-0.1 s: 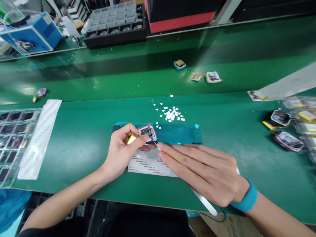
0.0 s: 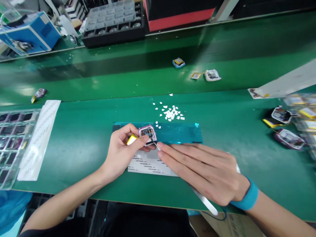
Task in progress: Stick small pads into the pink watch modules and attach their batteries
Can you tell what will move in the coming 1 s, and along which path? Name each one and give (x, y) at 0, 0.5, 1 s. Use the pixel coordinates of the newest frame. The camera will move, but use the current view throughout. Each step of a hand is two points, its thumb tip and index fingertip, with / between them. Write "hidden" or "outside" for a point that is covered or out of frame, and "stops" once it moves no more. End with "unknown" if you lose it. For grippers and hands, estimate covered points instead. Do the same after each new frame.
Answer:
metal tweezers: (191, 186) (196, 188) (213, 185)
left hand: (152, 135)/(140, 139) (152, 139)/(143, 143) (152, 138)/(151, 127)
right hand: (180, 169)/(158, 158) (179, 167)/(157, 161) (175, 159)/(161, 156)

